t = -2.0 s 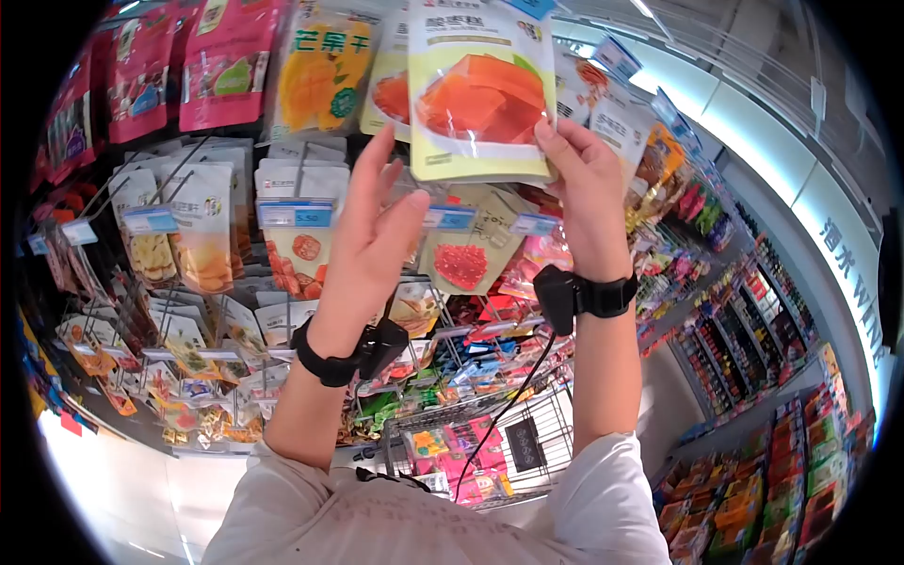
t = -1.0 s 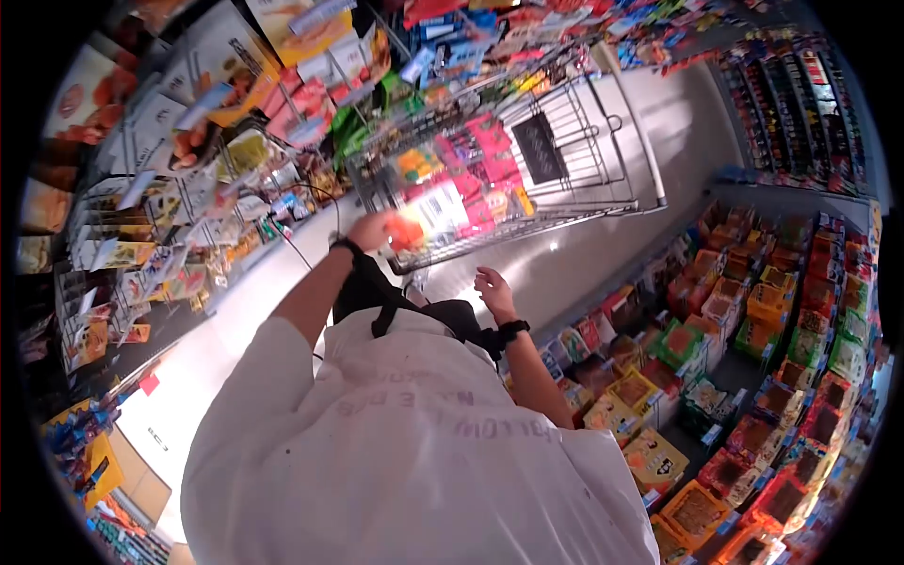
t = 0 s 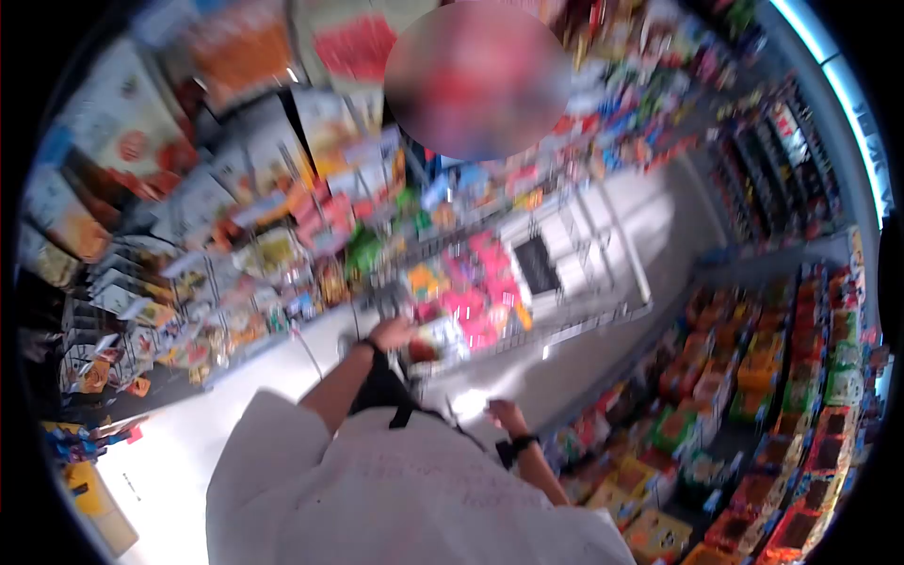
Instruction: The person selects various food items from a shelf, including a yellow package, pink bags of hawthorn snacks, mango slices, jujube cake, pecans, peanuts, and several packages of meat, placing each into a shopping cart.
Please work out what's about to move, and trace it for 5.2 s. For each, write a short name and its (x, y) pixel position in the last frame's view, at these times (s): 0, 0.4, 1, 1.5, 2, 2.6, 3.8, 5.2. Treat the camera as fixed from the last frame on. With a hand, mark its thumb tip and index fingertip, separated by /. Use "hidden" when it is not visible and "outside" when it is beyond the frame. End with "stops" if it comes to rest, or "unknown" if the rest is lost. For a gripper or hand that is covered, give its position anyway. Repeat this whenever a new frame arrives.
white pecan bag: hidden hidden hidden hidden (564, 162) (510, 328) (424, 300) (455, 286)
left hand: (414, 324)/(408, 324) (311, 285)/(315, 270) (87, 117)/(119, 71) unknown
right hand: (492, 401)/(487, 398) (583, 247)/(566, 242) unknown

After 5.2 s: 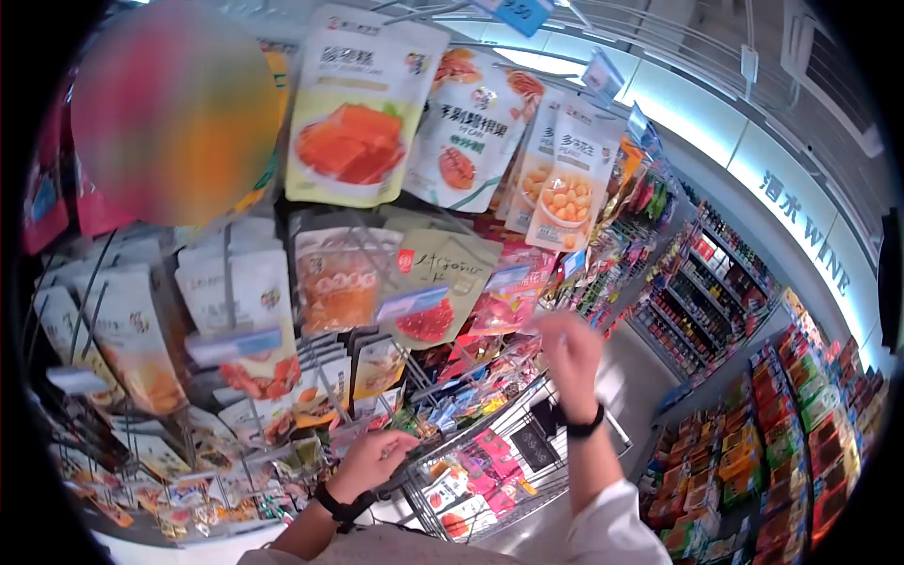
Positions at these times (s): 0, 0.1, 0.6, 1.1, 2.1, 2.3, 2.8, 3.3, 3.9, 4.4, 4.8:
white pecan bag: (473, 130) (473, 130) (465, 123) (566, 165) (471, 508) (468, 508) (472, 479) (467, 485) (470, 480) (465, 474) (465, 474)
left hand: (406, 443)/(412, 438) (394, 444)/(402, 439) (375, 441)/(389, 437) (427, 425)/(445, 420) (454, 492)/(450, 491) (459, 510)/(457, 494) (471, 476)/(467, 468) (467, 484)/(462, 474) (463, 492)/(462, 471) (469, 507)/(468, 504) (465, 504)/(459, 501)
right hand: (542, 325)/(531, 317) (529, 242)/(523, 224) (478, 153)/(483, 161) (626, 159)/(617, 156) (485, 517)/(481, 510) (478, 515)/(475, 512) (500, 516)/(503, 515) (503, 514)/(506, 513) (505, 508)/(508, 507) (505, 505)/(507, 505) (516, 521)/(514, 523)

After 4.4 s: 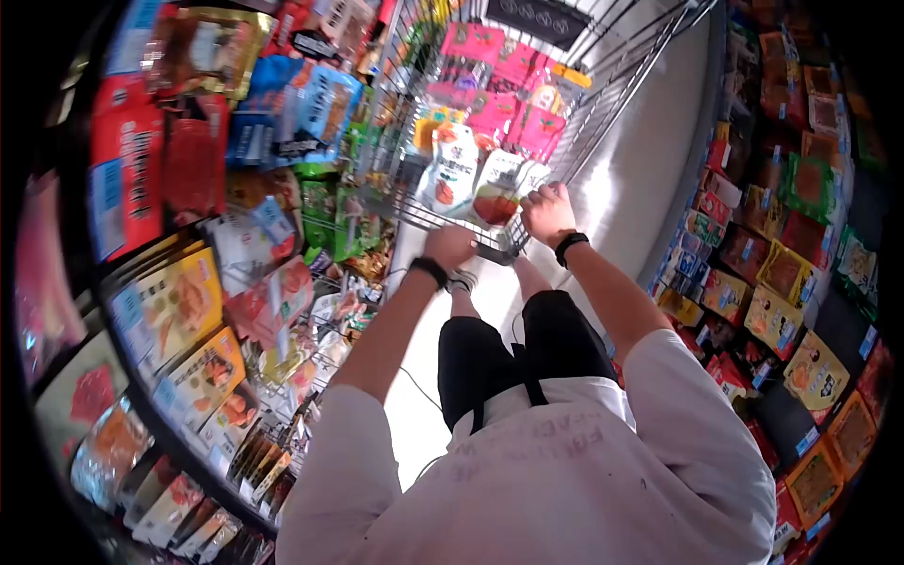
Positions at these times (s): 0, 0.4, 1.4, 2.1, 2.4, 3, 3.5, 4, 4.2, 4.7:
white and peach peanut bag: hidden hidden hidden hidden hidden (524, 194) (429, 157) (418, 153) stops
left hand: (471, 245)/(470, 235) (398, 371)/(393, 356) outside (140, 550)/(132, 541) unknown
right hand: (526, 208)/(529, 205) (555, 237)/(556, 234) unknown

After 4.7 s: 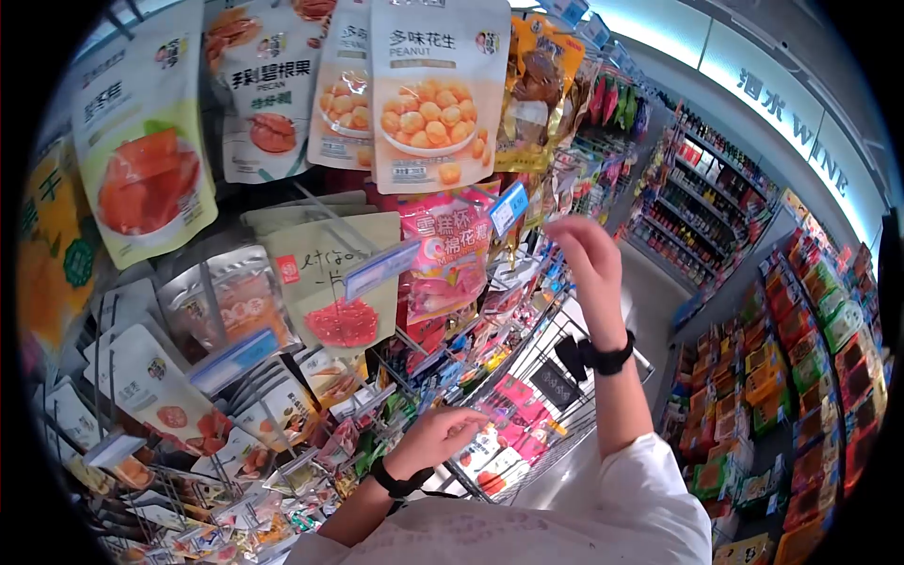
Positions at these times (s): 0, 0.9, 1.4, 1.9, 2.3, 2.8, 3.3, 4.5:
white and peach peanut bag: (436, 92) (520, 95) (624, 272) (512, 475) (474, 430) (462, 432) hidden (624, 440)
left hand: (476, 424)/(483, 416) (479, 359)/(477, 286) (579, 349)/(571, 299) (478, 480)/(477, 468) (434, 479)/(434, 475) (434, 485)/(433, 483) (492, 435)/(491, 434) (596, 223)/(576, 184)
right hand: (563, 236)/(555, 223) (570, 114)/(583, 46) (628, 335)/(648, 277) (516, 478)/(513, 476) (473, 437)/(472, 439) (461, 441)/(458, 446) (548, 479)/(543, 481) (555, 129)/(545, 120)

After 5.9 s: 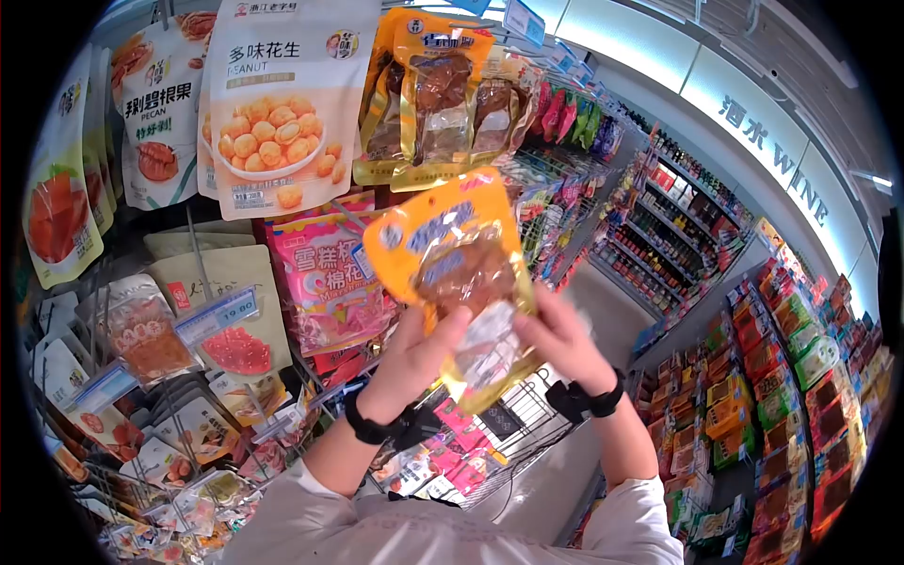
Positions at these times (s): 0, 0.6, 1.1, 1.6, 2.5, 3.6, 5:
orange and gold meat packet: (460, 287) (385, 347) (392, 360) (430, 374) (441, 468) (489, 456) (495, 447)
orange and gold meat packet: (436, 102) (434, 100) (479, 105) (583, 212) (480, 469) (515, 444) hidden
left hand: (462, 309)/(462, 270) (361, 374)/(365, 349) (353, 383)/(360, 356) (403, 383)/(415, 365) (479, 449)/(474, 444) (474, 447)/(468, 449) (501, 170)/(485, 145)
right hand: (524, 306)/(513, 292) (458, 96)/(467, 90) (506, 77)/(502, 72) (623, 192)/(605, 181) (479, 464)/(486, 460) (513, 460)/(512, 460) (472, 101)/(512, 71)

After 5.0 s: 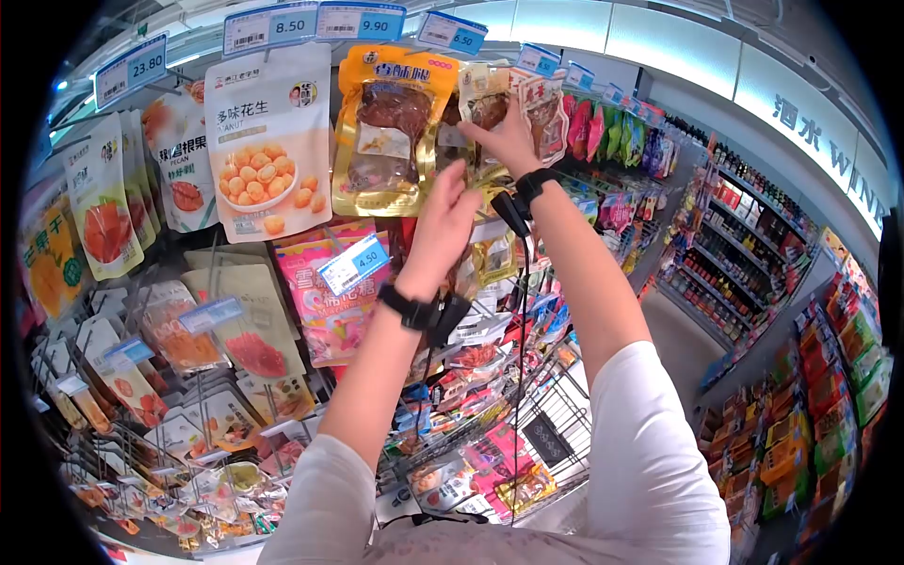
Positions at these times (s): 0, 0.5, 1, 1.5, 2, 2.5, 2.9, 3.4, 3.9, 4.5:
cream and gold meat packet: (489, 121) (503, 135) (543, 166) (439, 356) (452, 394) (493, 375) (509, 462) (513, 464) (525, 455) (538, 452)
cream and gold meat packet: hidden hidden (490, 128) (463, 128) (503, 131) (572, 321) (517, 461) (513, 466) (527, 456) (540, 452)
left hand: (475, 188)/(465, 164) (490, 130)/(484, 126) (549, 168)/(543, 156) (400, 369)/(409, 345) (416, 385)/(434, 368) (481, 380)/(483, 365) (501, 438)/(506, 443) (507, 462)/(505, 455) (524, 458)/(527, 446) (508, 458)/(510, 457)
right hand: (464, 123)/(506, 87) (493, 139)/(508, 108) (577, 137)/(565, 123) (483, 119)/(487, 119) (523, 97)/(515, 106) (595, 299)/(585, 302) (532, 450)/(527, 450) (515, 467)/(521, 472) (545, 466)/(549, 464) (537, 505)/(548, 493)

